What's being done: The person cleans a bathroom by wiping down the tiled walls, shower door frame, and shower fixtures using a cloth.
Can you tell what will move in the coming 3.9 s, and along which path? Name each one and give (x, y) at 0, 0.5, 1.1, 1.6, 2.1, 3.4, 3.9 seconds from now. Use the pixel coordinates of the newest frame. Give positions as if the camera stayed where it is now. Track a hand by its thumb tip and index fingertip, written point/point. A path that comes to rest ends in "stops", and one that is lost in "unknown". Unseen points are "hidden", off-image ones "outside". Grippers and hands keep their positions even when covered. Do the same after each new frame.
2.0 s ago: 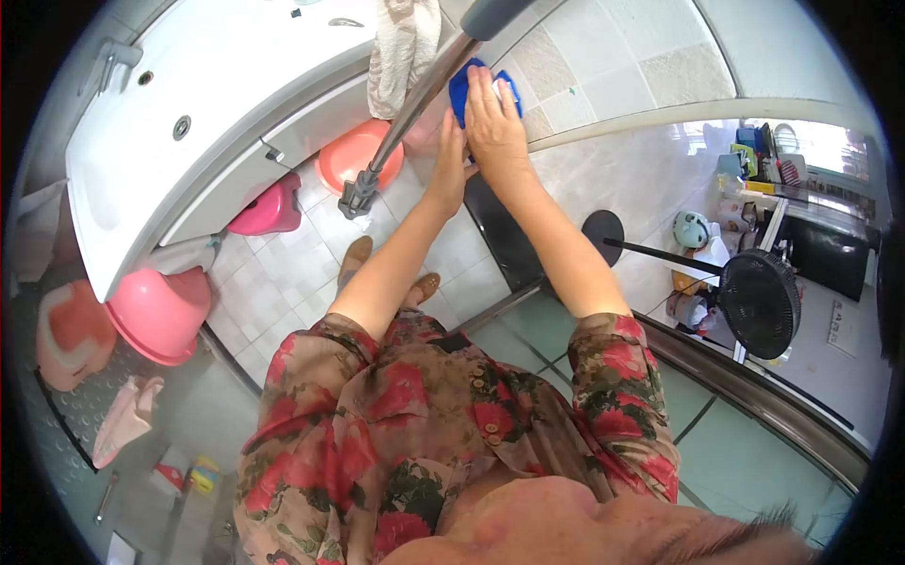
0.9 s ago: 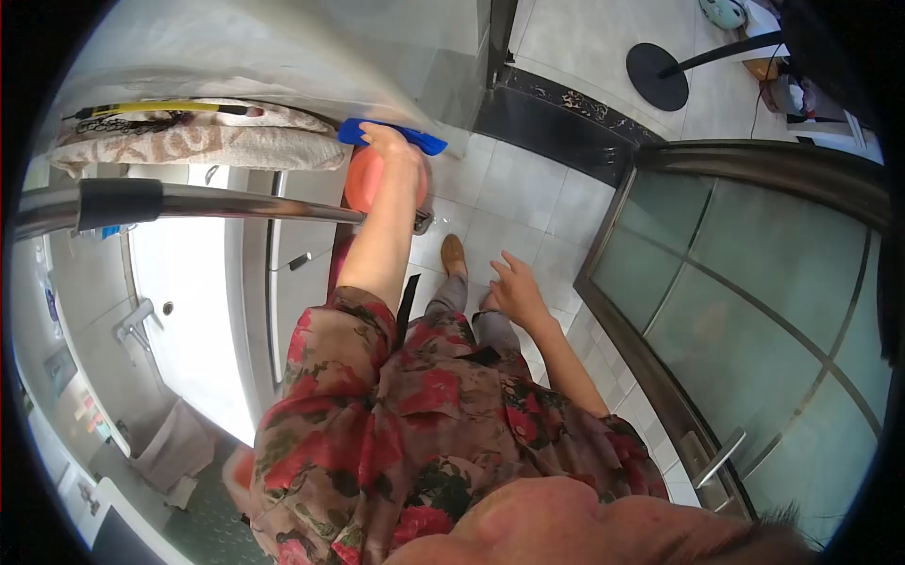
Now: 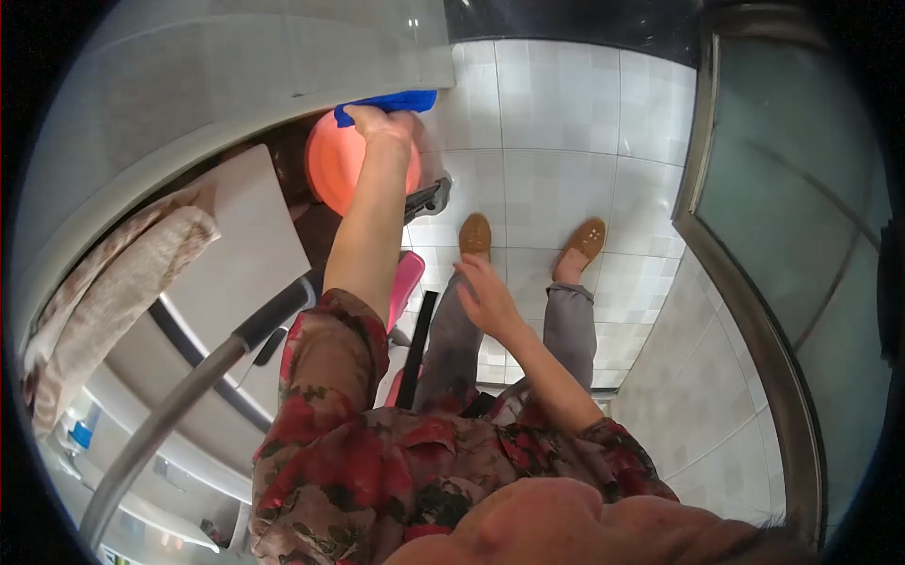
blue cleaning cloth: (392, 103) (424, 97) (384, 105) (447, 84) (453, 86) (381, 81) (414, 151)
left hand: (345, 84)/(362, 65) (388, 85)/(398, 72) (355, 93)/(359, 78) (419, 88)/(431, 73) (427, 81)/(438, 69) (349, 96)/(365, 78) (367, 140)/(389, 127)
right hand: (460, 290)/(458, 266) (459, 264)/(458, 242) (456, 263)/(457, 242) (462, 255)/(463, 235) (484, 261)/(486, 238) (484, 247)/(483, 227) (477, 208)/(497, 161)

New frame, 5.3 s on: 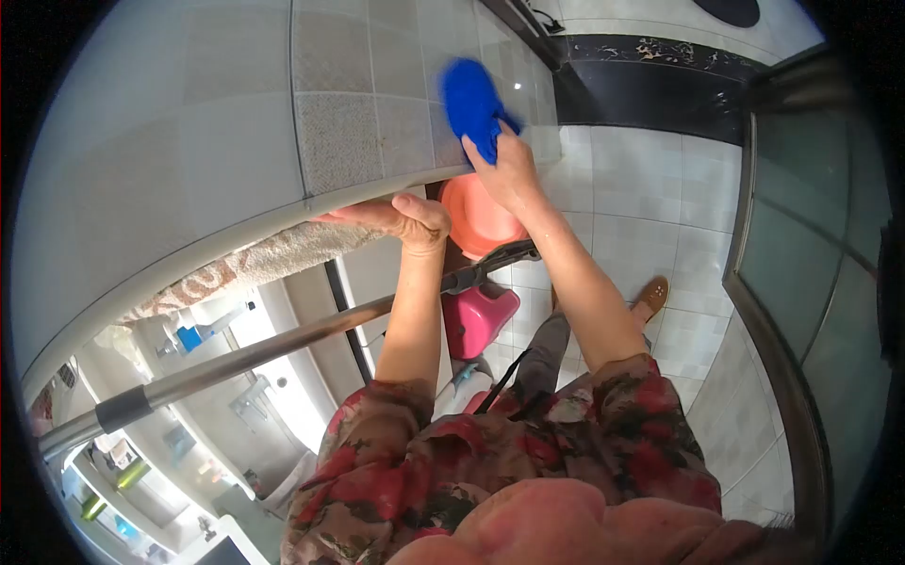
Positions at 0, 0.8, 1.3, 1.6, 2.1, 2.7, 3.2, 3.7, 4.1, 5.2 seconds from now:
blue cleaning cloth: (474, 105) (411, 111) (383, 135) (484, 102) (652, 325) (724, 484) (724, 555) outside outside outside
right hand: (455, 145)/(464, 114) (389, 164)/(414, 116) (388, 208)/(397, 150) (468, 123)/(481, 110) (661, 325)/(662, 319) (718, 493)/(731, 476) (720, 560)/(722, 552) outside outside outside

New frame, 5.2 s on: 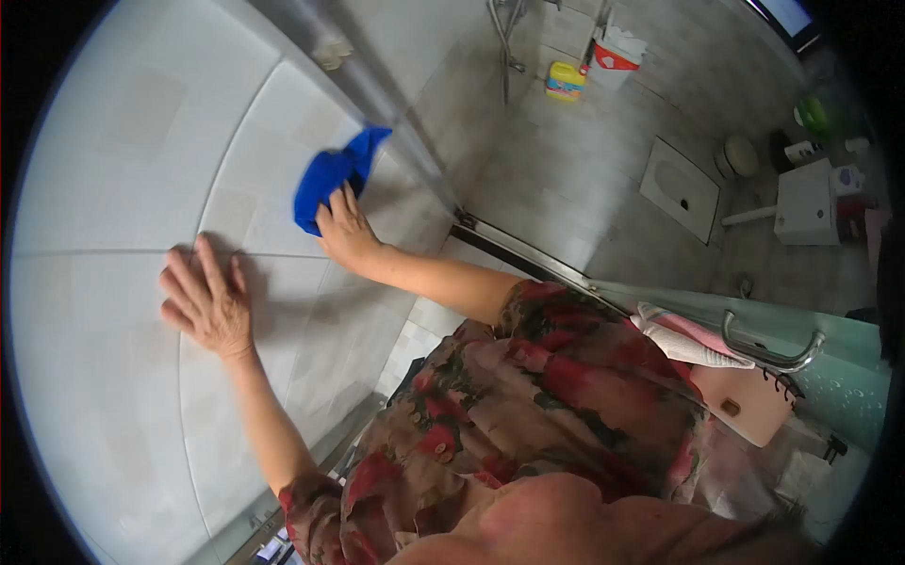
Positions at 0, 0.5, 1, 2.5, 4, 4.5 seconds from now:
blue cleaning cloth: (332, 181) (441, 242) (700, 239) (653, 140) outside outside
left hand: (233, 255)/(200, 235) (230, 254)/(197, 236) (288, 216)/(255, 190) (420, 126)/(405, 89) outside outside
right hand: (317, 233)/(316, 206) (443, 254)/(450, 243) (697, 239)/(710, 234) (654, 138)/(662, 131) outside outside

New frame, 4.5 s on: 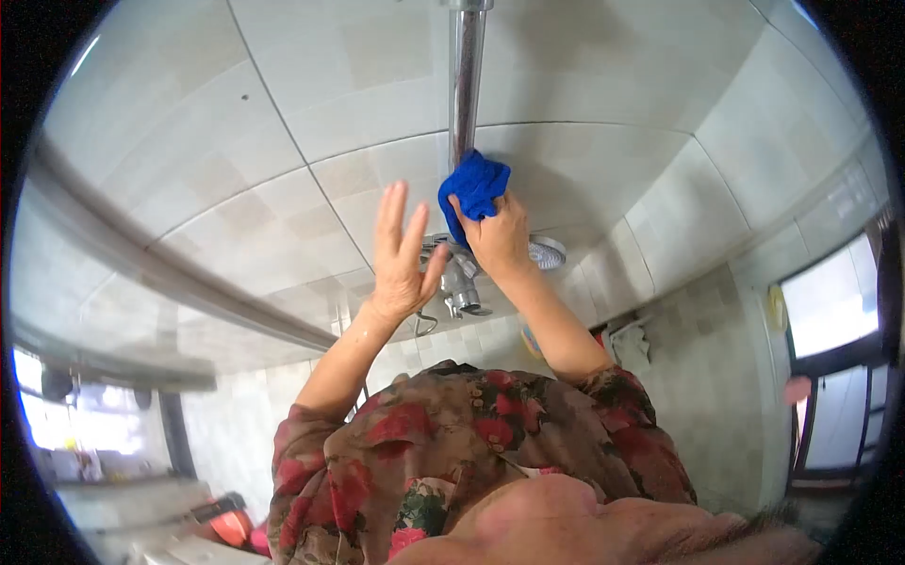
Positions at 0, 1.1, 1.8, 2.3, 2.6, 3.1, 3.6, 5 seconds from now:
blue cleaning cloth: (472, 189) (401, 171) (333, 213) (154, 121) (243, 258) (204, 252) (197, 278) (302, 302)
left hand: (430, 238)/(418, 196) (399, 224)/(337, 185) (362, 273)/(325, 242) (191, 183)/(148, 161) (272, 286)/(244, 269) (244, 220)/(192, 220) (219, 256)/(178, 283) (284, 310)/(289, 310)
right hand: (449, 201)/(469, 177) (410, 218)/(406, 184) (339, 254)/(331, 237) (172, 160)/(168, 151) (252, 281)/(243, 275) (216, 231)/(172, 233) (211, 165)/(177, 160) (232, 159)/(200, 150)

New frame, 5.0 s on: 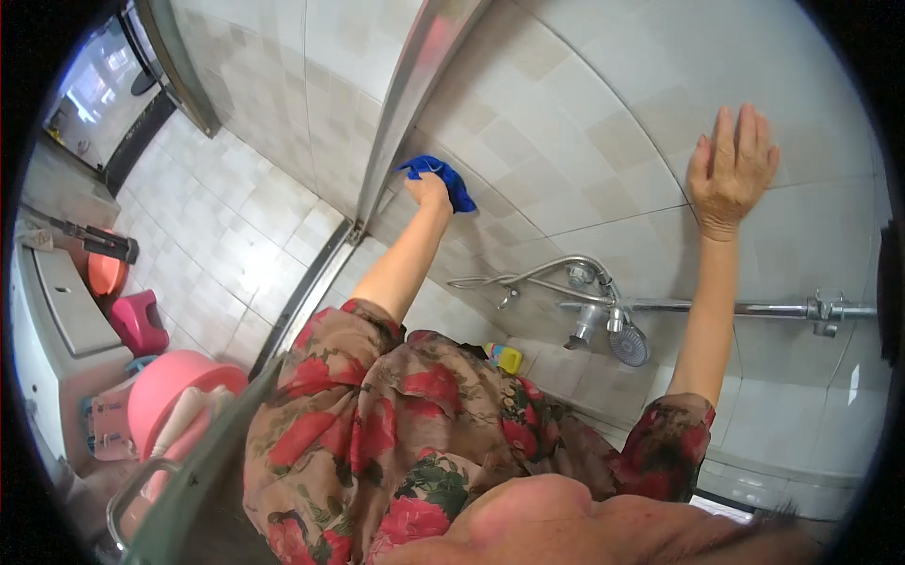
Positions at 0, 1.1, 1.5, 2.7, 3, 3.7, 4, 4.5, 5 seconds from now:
blue cleaning cloth: (443, 181) (442, 89) outside (403, 102) (390, 144) (415, 98) (418, 101) (406, 94) (380, 149)
left hand: (422, 168)/(419, 171) (419, 99)/(422, 83) (434, 0)/outside (352, 183)/(346, 179) (354, 210)/(349, 206) (398, 117)/(388, 91) (398, 89)/(391, 70) (418, 119)/(411, 87) (385, 177)/(387, 155)
right hand: (706, 137)/(722, 109) (427, 99)/(434, 78) outside (398, 129)/(394, 122) (381, 170)/(380, 163) (416, 122)/(409, 98) (416, 101)/(428, 82) (403, 119)/(418, 92) (379, 159)/(385, 145)

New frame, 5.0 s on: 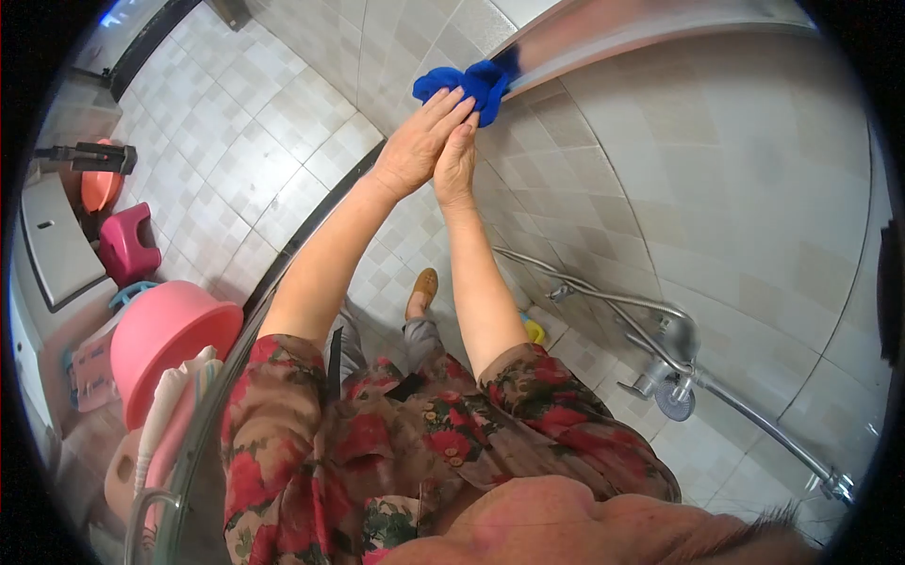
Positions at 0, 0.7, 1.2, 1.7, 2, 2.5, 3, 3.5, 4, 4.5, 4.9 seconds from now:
blue cleaning cloth: (464, 90) (416, 133) (450, 108) (446, 179) (438, 209) (415, 180) (415, 131) (397, 150) (394, 185) (435, 164) (441, 157)
left hand: (461, 134)/(472, 102) (418, 158)/(418, 133) (452, 141)/(441, 104) (455, 205)/(450, 174) (418, 202)/(425, 193) (397, 181)/(389, 166) (363, 229)/(360, 222) (387, 259)/(388, 253) (397, 250)/(400, 245) (398, 247)/(402, 244) (392, 244)/(397, 241)
right hand: (463, 112)/(472, 84) (431, 136)/(414, 134) (476, 134)/(472, 105) (490, 183)/(472, 173) (453, 215)/(451, 200) (416, 190)/(427, 175) (409, 138)/(417, 130) (390, 155)/(397, 157) (404, 185)/(403, 180) (458, 167)/(449, 158) (438, 170)/(439, 161)

